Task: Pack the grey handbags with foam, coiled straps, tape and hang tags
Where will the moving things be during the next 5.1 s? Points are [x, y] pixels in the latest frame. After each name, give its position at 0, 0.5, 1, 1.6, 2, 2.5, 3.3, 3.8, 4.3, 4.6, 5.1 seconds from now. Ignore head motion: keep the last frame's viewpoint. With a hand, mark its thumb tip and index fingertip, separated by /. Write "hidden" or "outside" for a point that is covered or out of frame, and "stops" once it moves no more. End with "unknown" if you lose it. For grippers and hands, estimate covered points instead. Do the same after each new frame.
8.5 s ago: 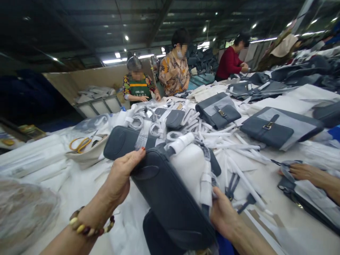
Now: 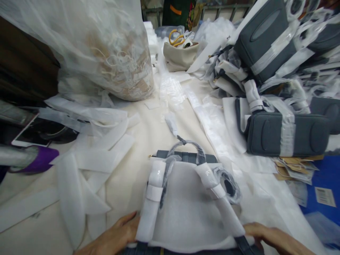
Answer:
grey handbag with foam-wrapped straps: [191, 212] [192, 212] [192, 212] [190, 222] [193, 221] [194, 218] [194, 220] [193, 213] [195, 218] [192, 221] [187, 213]

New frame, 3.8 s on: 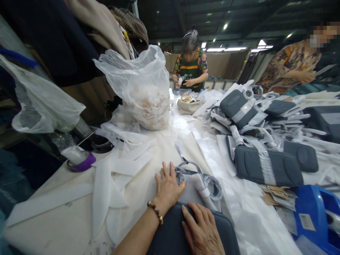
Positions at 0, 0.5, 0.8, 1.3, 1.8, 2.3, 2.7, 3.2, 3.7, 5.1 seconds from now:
left hand: [182, 181]/[171, 163] [184, 182]/[186, 170] [181, 200]/[190, 187] [189, 205]/[197, 194] [197, 208]/[202, 194] [202, 203]/[202, 190] [201, 203]/[201, 191] [202, 201]/[200, 187] [199, 204]/[198, 201] [195, 198]/[199, 187]
right hand: [187, 220]/[183, 208] [188, 221]/[183, 210] [204, 216]/[196, 207] [209, 196]/[211, 177] [209, 199]/[208, 180] [204, 193]/[205, 174] [207, 196]/[201, 181] [213, 195]/[209, 192] [206, 192]/[206, 182] [214, 200]/[214, 192]

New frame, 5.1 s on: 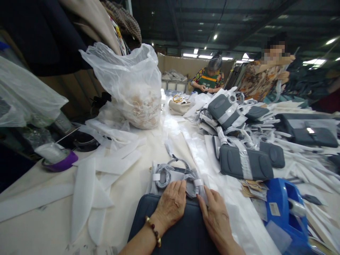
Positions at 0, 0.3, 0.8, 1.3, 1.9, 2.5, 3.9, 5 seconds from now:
grey handbag with foam-wrapped straps: [174, 209] [174, 207] [177, 197] [178, 190] [178, 187] [178, 188] [170, 173] [176, 199]
left hand: [183, 193]/[187, 183] [191, 178]/[194, 176] [192, 170]/[194, 171] [203, 186]/[204, 175] [201, 187]/[204, 178] [199, 189]/[203, 183] [172, 165]/[165, 152] [165, 174]/[167, 173]
right hand: [200, 194]/[201, 187] [199, 200]/[200, 190] [195, 165]/[192, 166] [194, 171]/[195, 171] [195, 170]/[193, 166] [196, 169]/[193, 163] unknown

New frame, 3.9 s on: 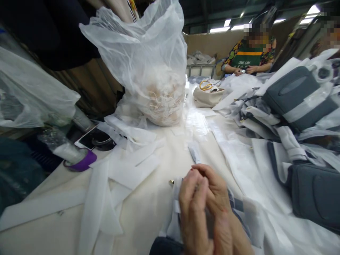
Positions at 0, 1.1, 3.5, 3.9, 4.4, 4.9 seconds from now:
grey handbag with foam-wrapped straps: [205, 230] outside [204, 234] [202, 232] [198, 234] [196, 237]
left hand: [206, 206]/[193, 180] [190, 209]/[192, 204] [214, 191]/[212, 193] [207, 195]/[206, 198] [207, 194]/[209, 197] [206, 195]/[209, 198]

